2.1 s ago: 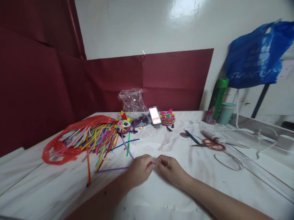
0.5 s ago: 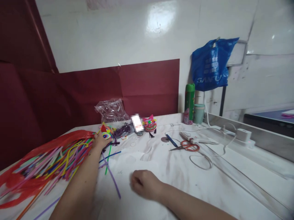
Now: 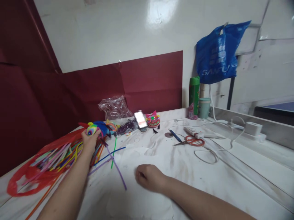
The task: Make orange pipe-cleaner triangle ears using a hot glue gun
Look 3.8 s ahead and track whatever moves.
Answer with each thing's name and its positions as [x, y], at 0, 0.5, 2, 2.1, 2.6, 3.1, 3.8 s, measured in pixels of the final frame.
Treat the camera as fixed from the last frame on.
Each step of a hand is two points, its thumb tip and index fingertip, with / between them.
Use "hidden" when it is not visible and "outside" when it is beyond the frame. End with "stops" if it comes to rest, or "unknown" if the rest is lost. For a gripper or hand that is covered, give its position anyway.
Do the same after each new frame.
multicolored lion-head ornament with red ears: [96, 130] [97, 127] [108, 135] [108, 135] [109, 134] [107, 134] [106, 133]
left hand: [99, 129]/[88, 128] [102, 134]/[88, 121] [107, 145]/[108, 141] [113, 145]/[114, 139] [115, 144]/[118, 140] [114, 135]/[102, 131] [115, 135]/[105, 129]

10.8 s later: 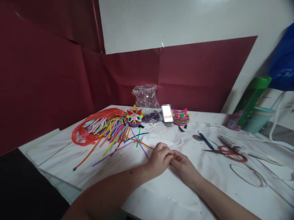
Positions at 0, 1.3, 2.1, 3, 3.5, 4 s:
orange pipe cleaner: [144, 144] [148, 148] [166, 156] [162, 168] [161, 171] [161, 172]
orange pipe cleaner: [88, 155] [88, 155] [88, 155] [88, 155] [92, 155] [101, 145]
left hand: [169, 154]/[173, 156] [166, 153]/[168, 156] [130, 137]/[133, 139] unknown
right hand: [167, 158]/[166, 157] [172, 150]/[170, 151] [183, 145]/[183, 146] [178, 149]/[177, 150] [177, 149]/[176, 151] [176, 149]/[175, 152]

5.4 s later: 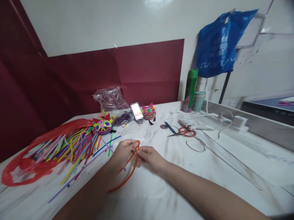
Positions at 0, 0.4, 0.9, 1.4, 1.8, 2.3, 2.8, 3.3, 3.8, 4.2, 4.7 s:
orange pipe cleaner: [129, 176] [127, 173] [126, 175] [127, 171] [128, 170] [127, 169] [129, 167] [128, 166] [137, 158] [130, 167] [107, 167]
orange pipe cleaner: [127, 163] [119, 171] [127, 161] [127, 163] [133, 159] [131, 162] [133, 159] [133, 159] [95, 181] [132, 161] [104, 166]
left hand: [140, 144]/[140, 150] [137, 147]/[138, 149] [138, 147]/[138, 152] [141, 151]/[140, 155] [141, 150]/[142, 155] [140, 150]/[142, 152] [139, 150]/[140, 154] [140, 151]/[140, 154] [139, 152]/[140, 155] [138, 150]/[139, 151] [132, 145]/[136, 145]
right hand: [136, 150]/[136, 157] [140, 149]/[138, 143] [140, 148]/[136, 145] [140, 144]/[141, 146] [140, 144]/[142, 147] [142, 142]/[146, 147] [141, 144]/[142, 146] [140, 145]/[143, 150] [140, 145]/[142, 151] [140, 154]/[136, 154] [139, 145]/[139, 149]

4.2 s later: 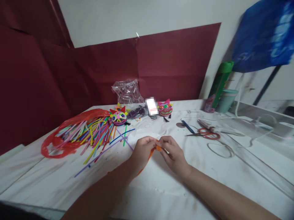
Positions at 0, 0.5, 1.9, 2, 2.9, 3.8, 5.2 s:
orange pipe cleaner: [148, 159] [126, 155] [148, 154] [128, 159] [129, 152] [129, 157] [146, 167]
orange pipe cleaner: [150, 153] [124, 154] [148, 151] [125, 158] [126, 152] [127, 157] [143, 166]
left hand: [156, 144]/[157, 145] [151, 138]/[155, 139] [156, 141]/[156, 144] [156, 142]/[157, 144] [152, 140]/[156, 142] [155, 141]/[158, 143] [161, 146]/[159, 151]
right hand: [159, 148]/[154, 148] [159, 139]/[157, 144] [158, 141]/[157, 140] [158, 141]/[157, 140] [160, 138]/[160, 144] stops

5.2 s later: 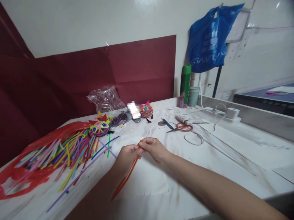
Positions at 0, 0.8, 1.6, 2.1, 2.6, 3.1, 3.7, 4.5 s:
orange pipe cleaner: [128, 175] [131, 178] [128, 181] [128, 179] [142, 178] [157, 176] [166, 179] [166, 180]
orange pipe cleaner: [126, 175] [129, 177] [127, 181] [127, 180] [140, 179] [153, 180] [154, 184] [164, 182]
left hand: [142, 149]/[141, 155] [143, 149]/[144, 152] [138, 150]/[141, 153] [136, 147]/[139, 151] [139, 148]/[140, 153] [137, 143]/[137, 144] [134, 144]/[134, 148] [132, 143]/[133, 146]
right hand: [139, 142]/[141, 148] [142, 138]/[145, 144] [141, 143]/[142, 147] [140, 141]/[139, 140] [140, 145]/[140, 148] [137, 148]/[137, 153] [138, 152]/[140, 161] [138, 153]/[137, 159]

